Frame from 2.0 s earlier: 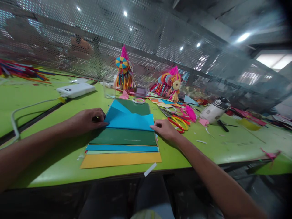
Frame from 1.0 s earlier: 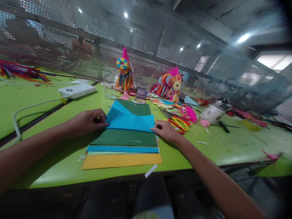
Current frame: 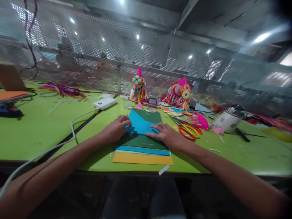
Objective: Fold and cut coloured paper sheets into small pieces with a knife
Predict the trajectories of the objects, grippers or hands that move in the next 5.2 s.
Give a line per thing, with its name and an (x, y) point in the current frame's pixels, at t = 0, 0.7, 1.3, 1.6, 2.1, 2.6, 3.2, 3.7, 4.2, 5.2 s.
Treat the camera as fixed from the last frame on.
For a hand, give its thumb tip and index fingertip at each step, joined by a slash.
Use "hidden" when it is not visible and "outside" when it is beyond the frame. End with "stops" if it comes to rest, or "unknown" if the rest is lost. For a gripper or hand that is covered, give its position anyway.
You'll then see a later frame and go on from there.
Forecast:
red-handled knife: (190, 126) (190, 126) (190, 126) (190, 126) (190, 126) (190, 126) (190, 126) (190, 126) (190, 126) (193, 119)
left hand: (128, 128)/(130, 128) (130, 132)/(137, 133) (131, 134)/(141, 135) (127, 133)/(137, 134) (118, 133)/(130, 134) (117, 133)/(129, 133) (112, 135)/(126, 133) (116, 134)/(126, 134) (119, 132)/(125, 129) (146, 128)/(147, 123)
right hand: (159, 136)/(146, 134) (159, 136)/(147, 134) (157, 137)/(144, 135) (163, 139)/(151, 136) (171, 143)/(160, 139) (132, 145)/(137, 138) (137, 145)/(141, 138) (158, 144)/(158, 138) (159, 142)/(159, 136) unknown

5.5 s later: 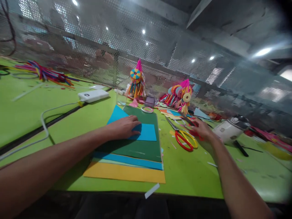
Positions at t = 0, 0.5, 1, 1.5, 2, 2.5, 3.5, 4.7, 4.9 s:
red-handled knife: (193, 124) (171, 129) (169, 135) (168, 141) (170, 140) (170, 141) (172, 143) (163, 143) (163, 145)
left hand: (139, 133)/(141, 125) (138, 131)/(144, 120) (139, 132)/(143, 122) (141, 131)/(144, 128) stops
right hand: (189, 127)/(187, 124) (167, 131)/(165, 129) (168, 139)/(164, 135) (169, 145)/(166, 142) (169, 144)/(165, 141) (169, 144)/(166, 141) (171, 147)/(168, 143) (163, 146)/(160, 143) (164, 147)/(162, 145)

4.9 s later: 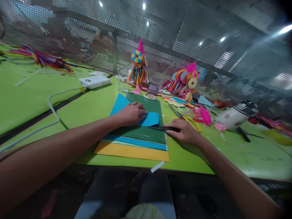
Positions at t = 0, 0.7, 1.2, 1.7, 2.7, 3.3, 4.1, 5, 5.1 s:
blue paper sheet: (132, 115) (137, 118) (135, 119) (139, 119) (138, 121) (138, 121) (140, 120) (138, 120) (138, 120)
red-handled knife: (166, 128) (168, 126) (166, 126) (167, 127) (167, 127) (161, 126) (164, 127) (156, 129) (152, 129)
left hand: (145, 116)/(147, 114) (142, 116)/(146, 111) (134, 118)/(137, 116) (139, 117)/(142, 112) (140, 118)/(143, 117) (140, 117)/(143, 118) (135, 122)/(139, 120) (132, 122)/(137, 121) (132, 122)/(137, 121)
right hand: (167, 131)/(164, 129) (169, 128)/(167, 127) (166, 130)/(164, 127) (165, 130)/(163, 127) (169, 130)/(165, 126) (163, 130)/(160, 127) (166, 130)/(162, 126) (159, 131)/(156, 128) (156, 132)/(154, 129)

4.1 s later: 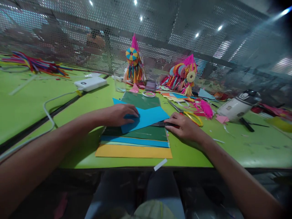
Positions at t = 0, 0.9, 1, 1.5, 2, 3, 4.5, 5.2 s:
red-handled knife: (165, 124) (156, 127) (152, 127) (150, 129) (142, 131) (186, 99) (202, 114) (202, 114)
blue paper strip: hidden hidden hidden hidden hidden hidden (156, 118) (178, 100)
left hand: (135, 121)/(139, 119) (132, 121)/(137, 120) (132, 121)/(137, 120) (132, 121)/(137, 120) (132, 121)/(137, 120) (134, 121)/(137, 120) (134, 124)/(143, 115) (133, 124)/(141, 112)
right hand: (167, 127)/(163, 123) (160, 129)/(156, 126) (157, 130)/(155, 127) (155, 131)/(152, 128) (148, 133)/(146, 130) (182, 100)/(182, 100) (155, 123)/(153, 110) (181, 81)/(177, 85)

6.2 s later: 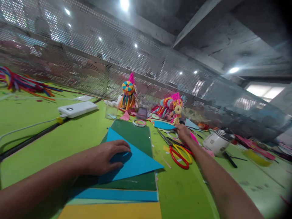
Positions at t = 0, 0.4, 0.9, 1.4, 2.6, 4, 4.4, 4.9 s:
blue paper sheet: (130, 160) (130, 160) (130, 160) (130, 159) (129, 161) (130, 152) (128, 153) (128, 153)
blue paper strip: (165, 125) (165, 125) (165, 125) (166, 126) (163, 123) (170, 130) stops
dark green paper sheet: (135, 183) (135, 183) (135, 183) (135, 183) (135, 183) (135, 183) (135, 183) (122, 185)
left hand: (121, 164)/(131, 154) (122, 164)/(130, 156) (121, 165)/(130, 156) (121, 165)/(130, 157) (122, 166)/(130, 158) (133, 180)/(139, 157) (128, 170)/(138, 158) (126, 170)/(137, 158)
right hand: (178, 130)/(174, 128) (177, 128)/(175, 128) (175, 127)/(173, 125) (173, 126)/(171, 127) (169, 125)/(167, 125) (140, 154)/(139, 150) (143, 168)/(141, 162) (145, 206)/(137, 190)

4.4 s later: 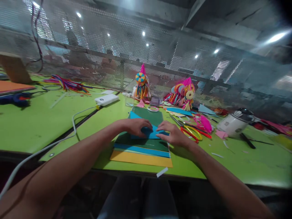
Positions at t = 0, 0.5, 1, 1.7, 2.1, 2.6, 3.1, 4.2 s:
blue paper sheet: (145, 127) (145, 128) (147, 129) (150, 129) (150, 128) (150, 129) (149, 130) (143, 121)
dark green paper sheet: (144, 143) (143, 143) (142, 142) (141, 137) (144, 138) (147, 144) (143, 142) (148, 120)
orange paper sheet: hidden hidden hidden hidden hidden hidden (144, 146) (150, 133)
left hand: (146, 139)/(152, 132) (144, 139)/(152, 132) (147, 142)/(151, 134) (149, 143)/(149, 136) (144, 142)/(147, 138) (143, 147)/(145, 139) (143, 143)/(148, 137) (145, 136)/(145, 137)
right hand: (156, 136)/(155, 133) (159, 158)/(153, 149) (160, 152)/(154, 150) (157, 140)/(155, 142) (158, 141)/(156, 141) (161, 145)/(161, 142) (161, 146)/(158, 146) (161, 135)/(157, 128)

